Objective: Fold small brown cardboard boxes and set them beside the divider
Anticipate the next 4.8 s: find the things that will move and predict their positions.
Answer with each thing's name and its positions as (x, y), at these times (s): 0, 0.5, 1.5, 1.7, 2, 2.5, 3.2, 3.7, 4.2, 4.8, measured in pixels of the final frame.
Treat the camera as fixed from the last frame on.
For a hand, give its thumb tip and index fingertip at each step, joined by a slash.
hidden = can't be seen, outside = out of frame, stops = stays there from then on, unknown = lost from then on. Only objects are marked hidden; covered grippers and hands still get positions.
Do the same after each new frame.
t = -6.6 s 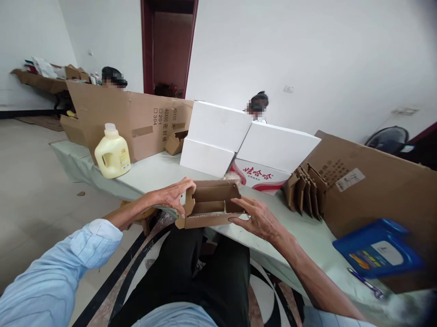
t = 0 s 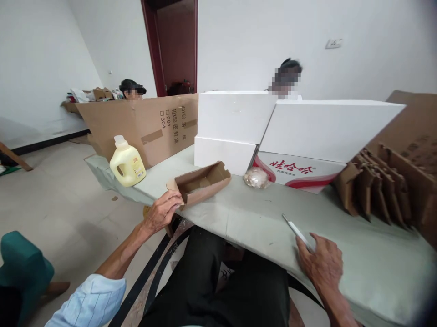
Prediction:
small brown cardboard box: (201, 184) (226, 222) (220, 225) (221, 218) (216, 212) (212, 211) (222, 223) (222, 216) (221, 214) (227, 218)
left hand: (176, 203)/(183, 205) (182, 239)/(188, 246) (175, 230)/(180, 235) (177, 223)/(184, 206) (182, 216)/(176, 194) (191, 225)/(187, 204) (190, 228)/(202, 213) (198, 216)/(207, 210) (199, 223)/(204, 209) (197, 219)/(194, 223)
right hand: (300, 235)/(305, 232) (240, 241)/(253, 205) (237, 247)/(251, 209) (237, 242)/(254, 202) (233, 234)/(252, 195) (226, 242)/(245, 203) (246, 205)/(242, 218) (239, 213)/(249, 197) (232, 234)/(224, 218) (252, 213)/(239, 202)

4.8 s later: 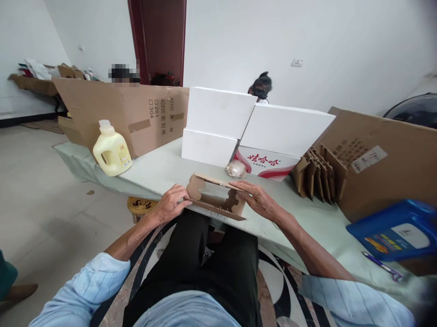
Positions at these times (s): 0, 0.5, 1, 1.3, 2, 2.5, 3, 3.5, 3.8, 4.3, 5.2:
small brown cardboard box: (216, 197) (220, 199) (220, 203) (219, 203) (217, 205) (218, 205) (220, 208) (221, 209) (221, 211) (214, 203) (196, 177)
strip of clear tape: (222, 185) (222, 185) (222, 185) (222, 185) (221, 187) (221, 188) (223, 189) (225, 188) (224, 189) (250, 177) hidden
left hand: (191, 199)/(188, 203) (199, 194)/(193, 192) (202, 190)/(200, 172) (202, 190)/(205, 176) (202, 191)/(204, 187) (205, 213)/(208, 190) (203, 218)/(212, 191) (202, 216)/(214, 192) (202, 223)/(216, 192) (195, 213)/(207, 185) (185, 186)/(191, 165)
right hand: (237, 191)/(226, 184) (241, 188)/(226, 186) (231, 187)/(219, 185) (227, 191)/(223, 181) (219, 187)/(218, 192) (223, 184)/(223, 191) (231, 178)/(229, 185) (229, 177)/(227, 183) (232, 177)/(230, 183) (255, 170)/(251, 180) (250, 166)/(249, 170)

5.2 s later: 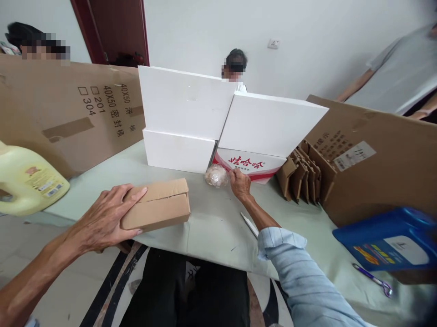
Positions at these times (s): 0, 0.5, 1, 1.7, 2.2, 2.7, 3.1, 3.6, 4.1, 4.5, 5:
small brown cardboard box: (156, 204) (156, 205) (156, 205) (156, 206) (156, 206) (156, 207) (156, 207) (155, 206) (159, 203) (171, 215) (173, 244)
left hand: (138, 223)/(146, 188) (138, 222)/(147, 187) (138, 222)/(148, 187) (137, 223)/(148, 189) (136, 222)/(148, 188) (137, 222)/(148, 189) (137, 223)/(148, 189) (136, 223)/(147, 189) (139, 223)/(149, 187) (151, 237)/(160, 195) (136, 264)/(144, 219)
right hand: (230, 172)/(229, 175) (218, 177)/(219, 180) (215, 182)/(217, 180) (216, 180)/(219, 177) (212, 180)/(218, 175) (216, 174)/(220, 176) (214, 174)/(219, 169) (210, 177)/(213, 167) (211, 178)/(217, 166) (210, 205)/(205, 196) (211, 245)/(213, 238)

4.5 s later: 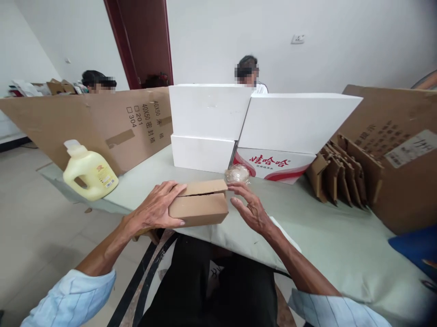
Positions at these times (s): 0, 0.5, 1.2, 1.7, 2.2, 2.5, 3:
small brown cardboard box: (198, 203) (201, 223) (207, 229) (205, 233) (207, 229) (213, 225) (215, 221)
left hand: (182, 220)/(189, 187) (173, 234)/(178, 202) (184, 230)/(192, 222) (160, 258)/(185, 206) (170, 247)/(172, 201) (181, 233)/(167, 195) (182, 208)/(175, 190)
right hand: (231, 196)/(227, 189) (233, 226)/(235, 221) (224, 255)/(219, 247) (238, 242)/(242, 222) (241, 238)/(248, 223) (241, 234)/(261, 204) (247, 235)/(242, 228)

